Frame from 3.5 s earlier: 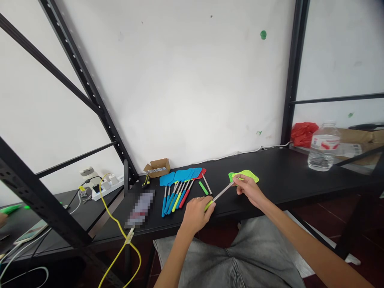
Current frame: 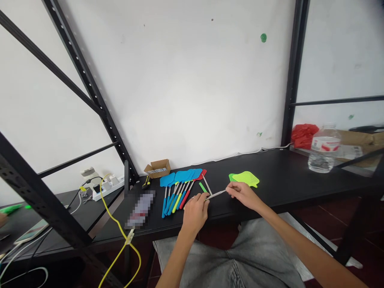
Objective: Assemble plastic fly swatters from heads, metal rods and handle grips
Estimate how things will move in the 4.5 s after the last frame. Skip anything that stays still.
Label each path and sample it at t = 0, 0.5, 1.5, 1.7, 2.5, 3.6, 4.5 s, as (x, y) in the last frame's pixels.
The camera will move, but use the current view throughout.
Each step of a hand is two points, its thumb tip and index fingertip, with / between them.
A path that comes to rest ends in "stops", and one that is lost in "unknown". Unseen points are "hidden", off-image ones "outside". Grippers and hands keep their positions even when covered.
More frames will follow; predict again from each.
yellow-green swatter head: (247, 178) (247, 178) (247, 172) (244, 181) (242, 171) (235, 179) (238, 181)
left hand: (207, 200)/(210, 196) (208, 200)/(208, 202) (207, 200)/(206, 204) stops
right hand: (227, 189)/(229, 194) (234, 182)/(232, 180) (257, 167)/(255, 169) (249, 170)/(248, 174) (237, 180)/(238, 186) (234, 187)/(233, 200) (235, 191)/(235, 206)

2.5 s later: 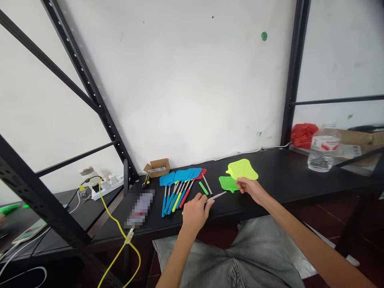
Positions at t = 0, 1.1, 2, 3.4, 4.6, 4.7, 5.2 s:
yellow-green swatter head: (242, 170) (236, 178) (239, 180) (241, 180) (246, 178) (245, 178) (235, 182)
yellow-green handle grip: (184, 213) hidden hidden (184, 213) (179, 217) (179, 217) (171, 215)
left hand: (212, 200)/(206, 205) (207, 198)/(205, 204) (210, 200)/(206, 205) (215, 203)/(215, 201) (218, 199)/(219, 201) (216, 197)/(217, 199) (211, 198)/(211, 200)
right hand: (237, 179)/(238, 185) (235, 186)/(233, 199) (235, 190)/(235, 204) (230, 193)/(229, 205) (230, 195)/(229, 209) (233, 193)/(232, 204) (237, 185)/(235, 193)

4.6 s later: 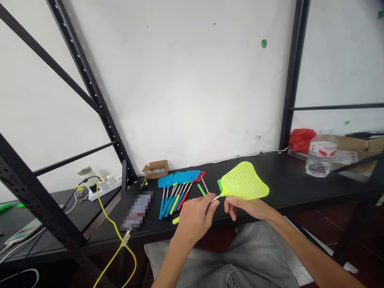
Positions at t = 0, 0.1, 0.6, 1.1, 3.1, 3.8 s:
yellow-green swatter head: (244, 182) (243, 181) (234, 186) (230, 187) (185, 175) (185, 175)
metal rod: (214, 199) (213, 199) (211, 198) (209, 198) (179, 187) (179, 187)
yellow-green handle grip: (176, 220) (176, 220) (168, 218) (170, 215) (173, 201) (173, 201)
left hand: (216, 202)/(217, 204) (214, 201)/(215, 203) (209, 201)/(209, 203) (207, 200)/(207, 199) (209, 213)/(201, 195) (209, 193)/(201, 180)
right hand: (228, 199)/(227, 213) (231, 197)/(230, 207) (235, 188)/(233, 197) (227, 188)/(227, 195) (221, 186)/(217, 174) (221, 190)/(221, 178)

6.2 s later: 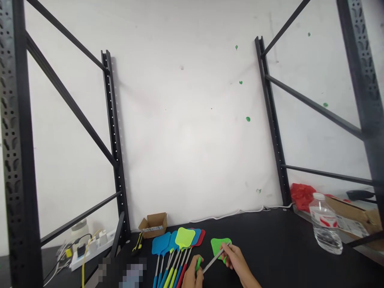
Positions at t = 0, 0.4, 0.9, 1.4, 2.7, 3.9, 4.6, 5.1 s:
green swatter head: (220, 247) (220, 247) (220, 247) (220, 247) (220, 247) (237, 263) (248, 240) (241, 237)
metal rod: (214, 260) (223, 254) (223, 255) (222, 258) (218, 261) (213, 260) (216, 269) (217, 271)
right hand: (222, 241)/(221, 250) (232, 242)/(232, 248) (231, 243)/(230, 250) (227, 246)/(226, 257) (225, 250)/(226, 259) (226, 271)/(234, 249) (234, 233)/(247, 228) (227, 228)/(239, 220)

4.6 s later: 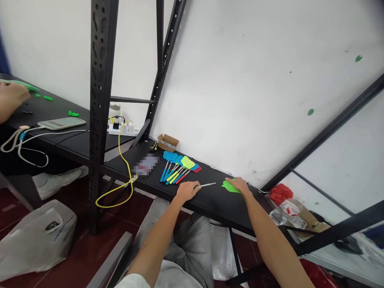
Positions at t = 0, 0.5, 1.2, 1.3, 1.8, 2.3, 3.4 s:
right hand: (225, 178)/(233, 181) (224, 173)/(232, 174) (223, 174)/(230, 176) stops

